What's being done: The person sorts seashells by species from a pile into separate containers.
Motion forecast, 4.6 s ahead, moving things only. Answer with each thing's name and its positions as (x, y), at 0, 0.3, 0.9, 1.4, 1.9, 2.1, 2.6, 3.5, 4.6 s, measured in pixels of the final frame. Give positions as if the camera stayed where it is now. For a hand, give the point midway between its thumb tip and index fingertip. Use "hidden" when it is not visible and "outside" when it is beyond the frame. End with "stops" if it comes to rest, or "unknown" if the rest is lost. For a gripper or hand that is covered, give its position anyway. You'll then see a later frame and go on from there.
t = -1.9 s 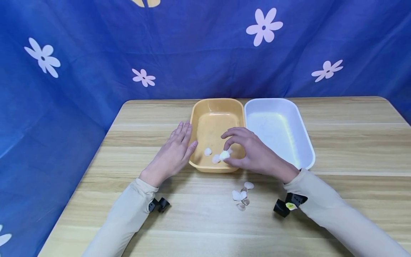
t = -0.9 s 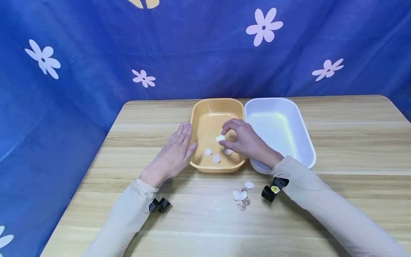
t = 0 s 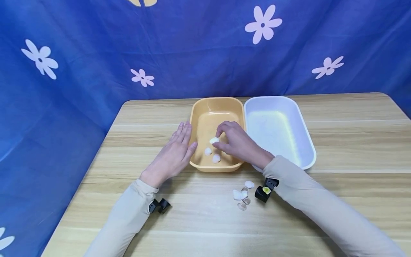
white seashell: (249, 184) (249, 184) (249, 184) (249, 184) (249, 184) (249, 184) (249, 183) (248, 190) (242, 197)
right hand: (205, 141) (205, 142) (215, 133) (228, 155) (239, 179) (241, 186) (240, 189) (236, 194) (230, 200)

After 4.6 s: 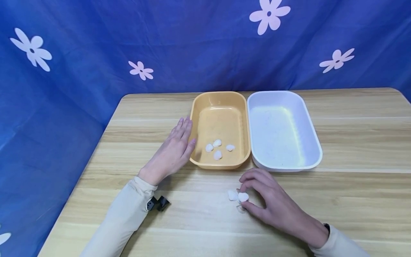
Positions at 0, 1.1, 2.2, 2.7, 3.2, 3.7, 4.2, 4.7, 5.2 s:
white seashell: (243, 197) (245, 151) (233, 132) (228, 135) (226, 132) (224, 132) (224, 138) stops
right hand: (231, 200) (234, 153) (222, 135) (217, 137) (214, 134) (211, 133) (215, 123) (232, 128) (236, 169)

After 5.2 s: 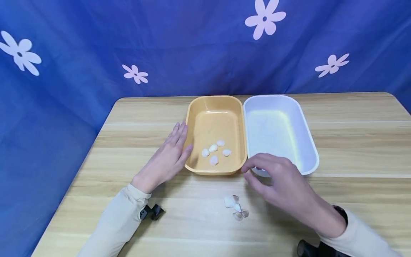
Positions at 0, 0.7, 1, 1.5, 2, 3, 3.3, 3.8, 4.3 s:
white seashell: (229, 202) (229, 202) (229, 202) (229, 202) (229, 204) (228, 209) (226, 209) (224, 203) (224, 195)
right hand: (232, 176) (219, 203) (218, 204) (218, 205) (219, 205) (217, 213) (215, 213) (212, 207) (214, 197)

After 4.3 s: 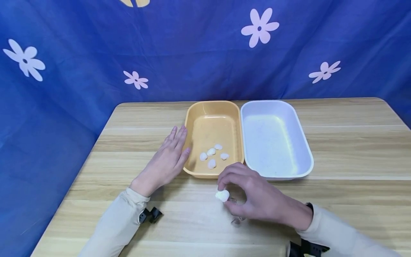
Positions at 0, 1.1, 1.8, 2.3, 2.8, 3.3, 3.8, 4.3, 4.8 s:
white seashell: (222, 196) (218, 156) (211, 141) (205, 145) stops
right hand: (212, 198) (206, 157) (201, 143) (194, 147) (194, 143) (202, 146) (220, 190) (228, 210) (228, 208)

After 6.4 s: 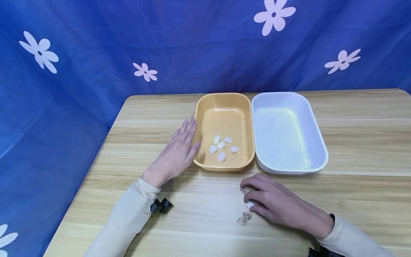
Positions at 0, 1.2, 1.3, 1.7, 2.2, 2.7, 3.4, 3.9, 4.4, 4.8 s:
pale patterned seashell: (250, 204) (254, 205) (255, 205) (260, 200) (267, 187) (284, 157) (277, 145) (281, 153) stops
right hand: (237, 208) (239, 206) (240, 205) (245, 200) (252, 187) (271, 158) (268, 146) (272, 146) (264, 171) (247, 201)

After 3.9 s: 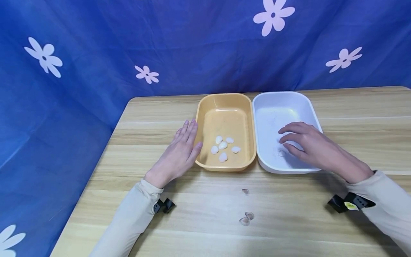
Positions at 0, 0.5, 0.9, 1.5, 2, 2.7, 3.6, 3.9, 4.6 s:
brown striped seashell: (250, 215) (250, 215) (250, 215) (250, 215) (250, 215) (250, 214) (250, 211) (250, 213) (262, 195)
right hand: (273, 146) (265, 171) (248, 201) (239, 218) (239, 220) (238, 218) (239, 215) (239, 216) (249, 197)

